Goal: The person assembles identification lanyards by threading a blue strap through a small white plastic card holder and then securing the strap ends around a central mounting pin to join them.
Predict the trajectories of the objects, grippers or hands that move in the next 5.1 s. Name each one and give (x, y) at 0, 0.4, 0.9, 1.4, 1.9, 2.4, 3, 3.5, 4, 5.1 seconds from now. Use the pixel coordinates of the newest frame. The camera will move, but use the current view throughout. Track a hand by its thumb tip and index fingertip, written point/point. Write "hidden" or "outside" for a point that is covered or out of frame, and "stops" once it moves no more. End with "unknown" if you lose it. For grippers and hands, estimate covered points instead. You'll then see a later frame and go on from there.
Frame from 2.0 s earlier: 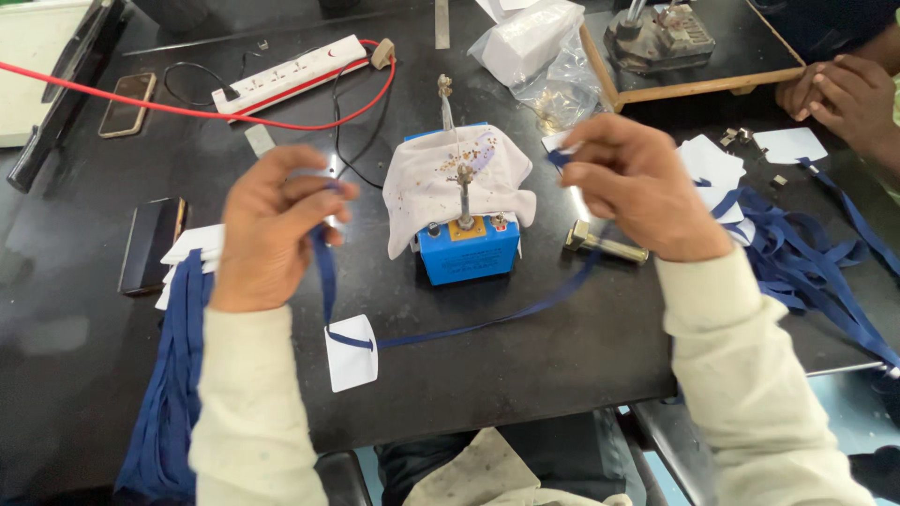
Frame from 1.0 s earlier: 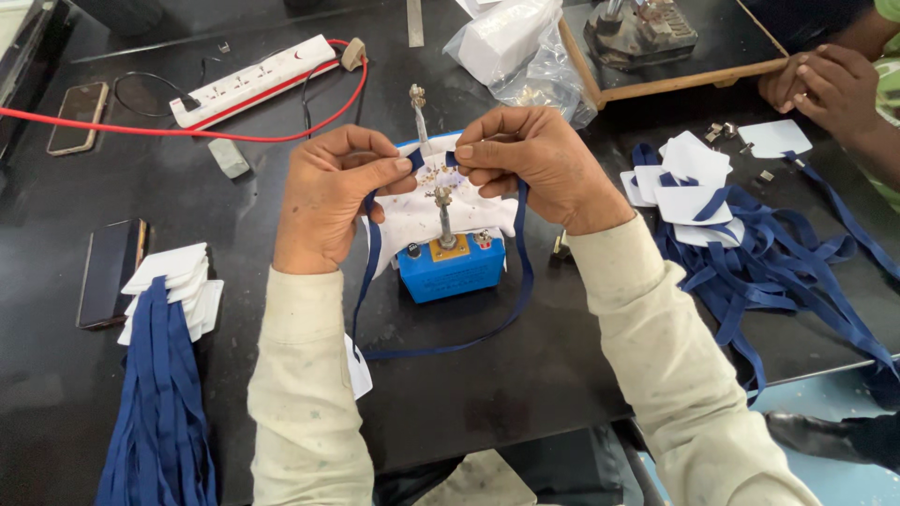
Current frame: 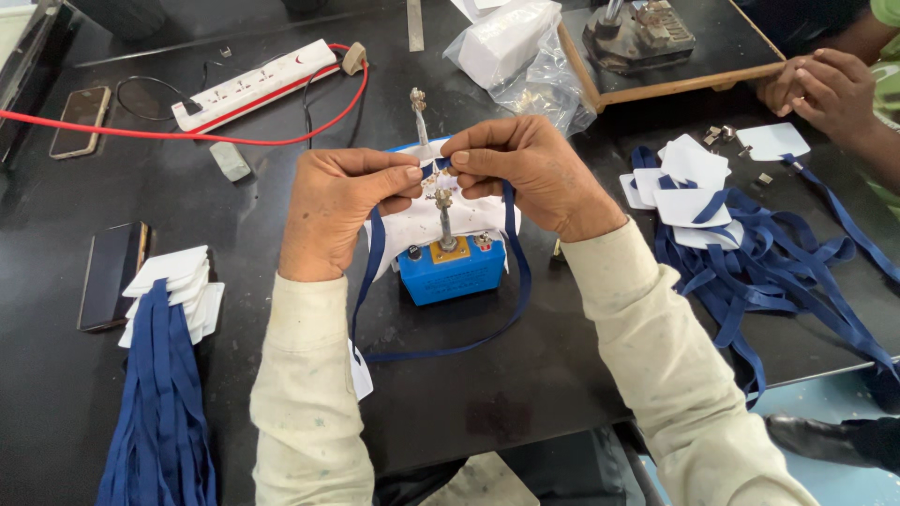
blue lanyard with white card: (360, 367) (361, 367) (362, 369) (361, 370) (358, 370) (355, 368) (354, 368) (353, 376) (342, 369) (341, 376)
left hand: (413, 171)/(415, 162) (417, 171)/(418, 161) (418, 174)/(420, 161) (418, 173)/(420, 163) (413, 175)/(417, 163) (414, 173)/(415, 160) (409, 173)/(413, 161) (415, 204)/(418, 192) (486, 368)/(476, 356) (479, 387)/(479, 375)
right hand: (463, 157)/(450, 150) (460, 159)/(447, 150) (461, 161)/(450, 152) (458, 166)/(447, 155) (464, 161)/(455, 136) (452, 175)/(444, 167) (451, 178)/(446, 172) (466, 211)/(458, 205) (520, 364)/(514, 359) (527, 390)/(493, 375)

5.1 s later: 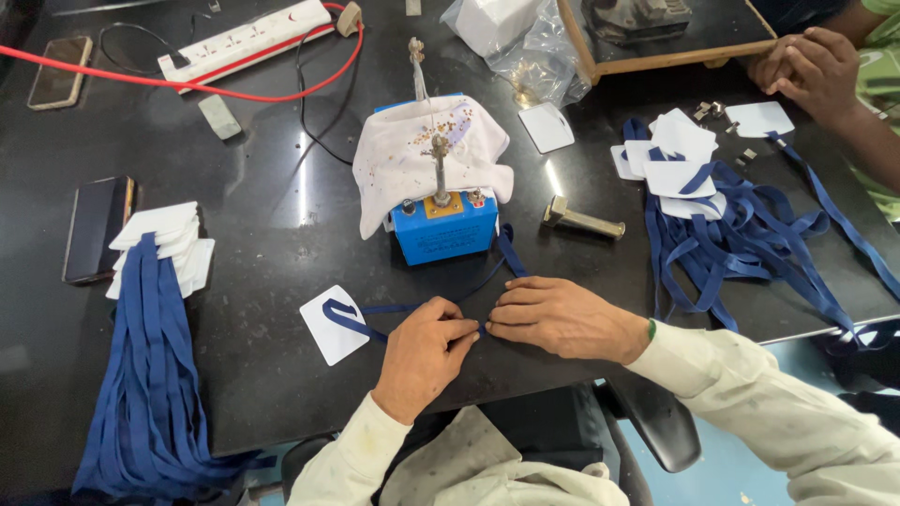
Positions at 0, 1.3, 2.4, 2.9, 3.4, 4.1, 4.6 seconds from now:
blue lanyard with white card: (337, 323) (340, 329) (513, 357) (750, 138) (720, 153) stops
blue lanyard with white card: hidden hidden hidden (156, 233) (156, 233) (170, 240) (179, 238)
large metal hex bolt: (584, 221) (498, 330) (602, 220) stops
left hand: (474, 337)/(474, 326) (475, 336)/(474, 326) (513, 398)/(514, 391) (210, 245)/(170, 242) (195, 236)/(114, 205) (210, 260)/(138, 202) (233, 258)/(148, 209)
right hand: (521, 340)/(488, 326) (505, 344)/(489, 308) (533, 370)/(502, 319) (753, 158)/(739, 126) (763, 181)/(755, 147) (623, 220)/(610, 174) (549, 279)/(533, 240)

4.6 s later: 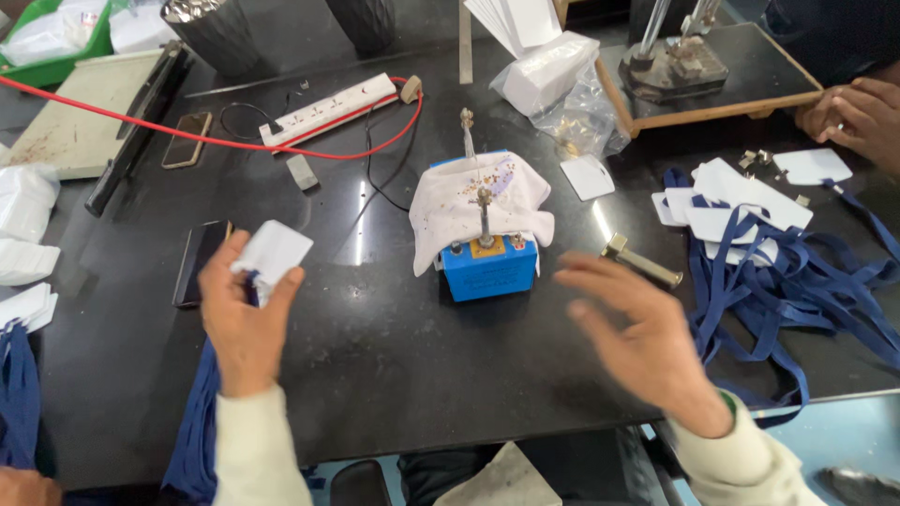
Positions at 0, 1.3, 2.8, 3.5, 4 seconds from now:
blue lanyard with white card: (270, 259) (388, 363) (424, 340) (421, 317) (419, 317)
left hand: (306, 279)/(248, 236) (197, 415)/(206, 409) (332, 202)/(339, 189) (451, 160)/(447, 147) (456, 158)/(458, 150)
right hand: (580, 309)/(564, 273) (669, 291)/(661, 301) (620, 167)/(607, 141) (512, 147)/(511, 146) (509, 146)/(504, 145)

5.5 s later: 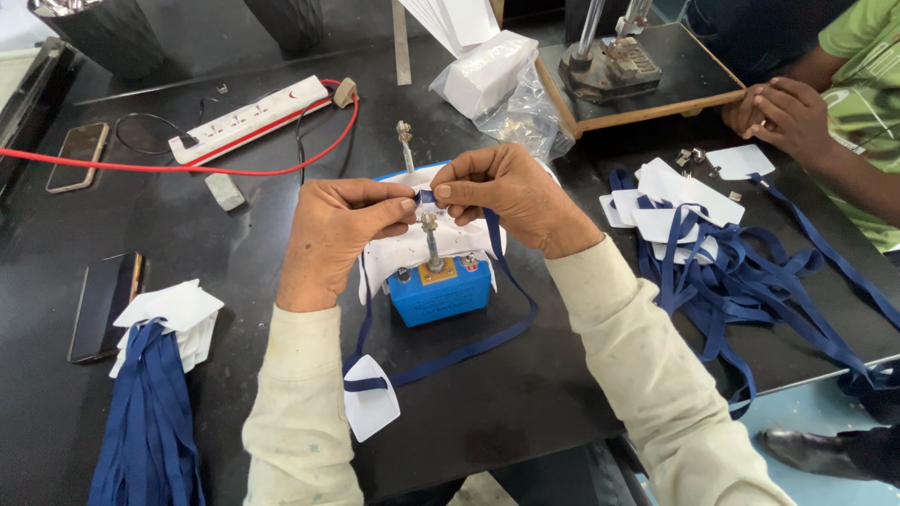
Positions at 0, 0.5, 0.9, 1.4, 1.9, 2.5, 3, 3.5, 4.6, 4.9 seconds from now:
large metal hex bolt: (592, 274) (592, 274) (592, 274) (592, 274) (592, 274) (592, 274) (592, 274) (566, 270) (499, 350) (555, 259)
left hand: (406, 203)/(409, 191) (407, 207)/(410, 193) (401, 206)/(406, 190) (401, 207)/(403, 188) (400, 209)/(402, 189) (414, 302)/(413, 275) (454, 401)/(458, 389) (451, 402)/(456, 388) (451, 405)/(455, 391) (389, 409)/(338, 370)
right hand: (444, 190)/(437, 189) (442, 193)/(435, 188) (452, 190)/(443, 179) (437, 197)/(432, 188) (438, 201)/(435, 195) (479, 270)/(470, 264) (501, 395)/(492, 379) (558, 279)/(565, 253) (514, 365)/(494, 330) (566, 267)/(559, 238)

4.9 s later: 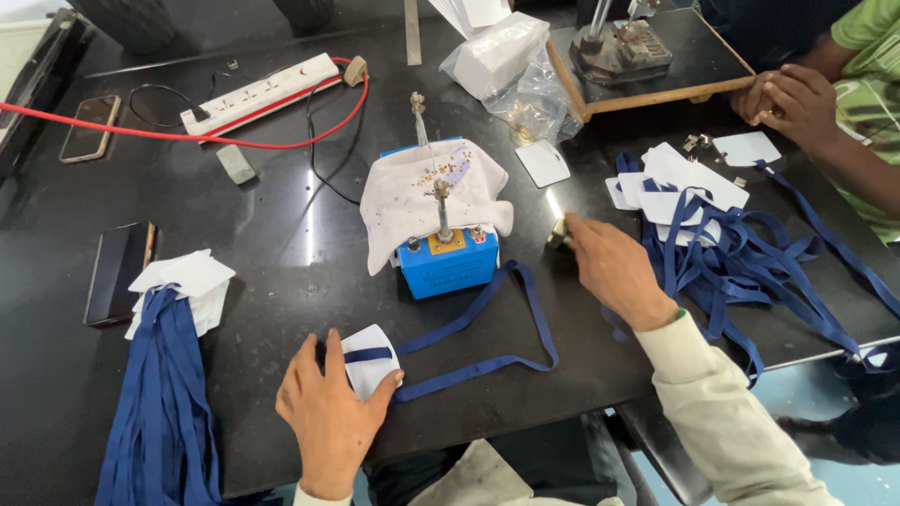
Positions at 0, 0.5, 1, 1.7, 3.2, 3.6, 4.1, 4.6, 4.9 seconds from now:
blue lanyard with white card: (371, 360) (459, 400) (498, 424) (715, 180) stops
blue lanyard with white card: hidden (178, 282) (189, 275) (322, 337) (297, 371) (265, 380) (265, 379) (277, 414) (242, 424)
left hand: (395, 374)/(345, 334) (427, 354)/(421, 337) (229, 277)/(172, 249) (255, 355)/(293, 351) (111, 471)/(113, 468) (323, 354)/(324, 352) (280, 365)/(277, 367) (253, 362)/(245, 370) (188, 366)/(178, 380)
right hand: (572, 241)/(566, 212) (453, 441)/(435, 355) (545, 438)/(522, 410) (556, 301)/(551, 274) (615, 266)/(615, 277) (666, 268)/(657, 266) (579, 328)/(568, 310) (616, 292)/(614, 283) (643, 281)/(642, 281)

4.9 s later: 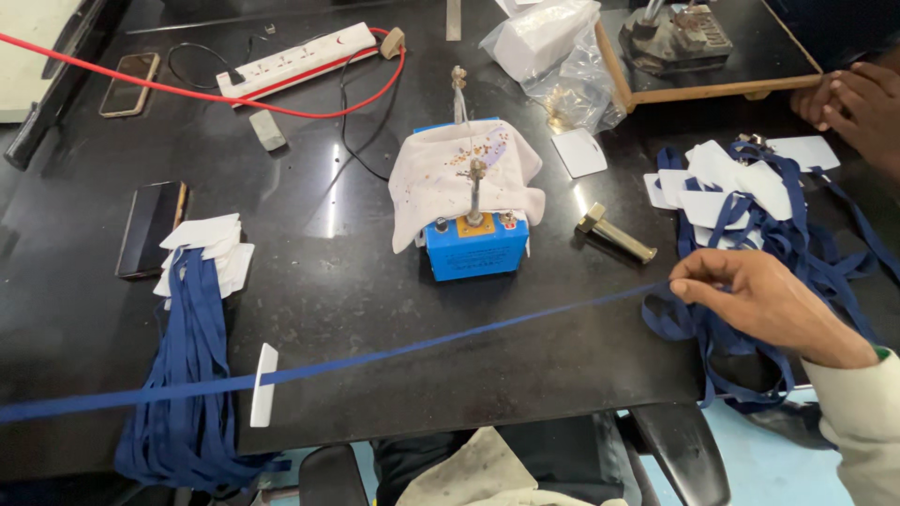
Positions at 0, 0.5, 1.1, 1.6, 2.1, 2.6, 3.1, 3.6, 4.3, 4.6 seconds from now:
blue lanyard with white card: (266, 382) (340, 366) (372, 354) (376, 350) (393, 321) (388, 318) (388, 322) stops
left hand: (216, 320)/(207, 332) (14, 325)/(1, 355) (60, 264)/(91, 269) (425, 152)/(433, 139) (445, 133)/(451, 120) (452, 128)/(457, 118) (456, 134)/(460, 125) stops
right hand: (680, 285)/(679, 286) (775, 240)/(770, 253) (809, 212)/(807, 211) (518, 143)/(505, 131) (518, 121)/(511, 117) (512, 118)/(505, 115) (512, 119)/(506, 121) (507, 124)/(498, 126) stops

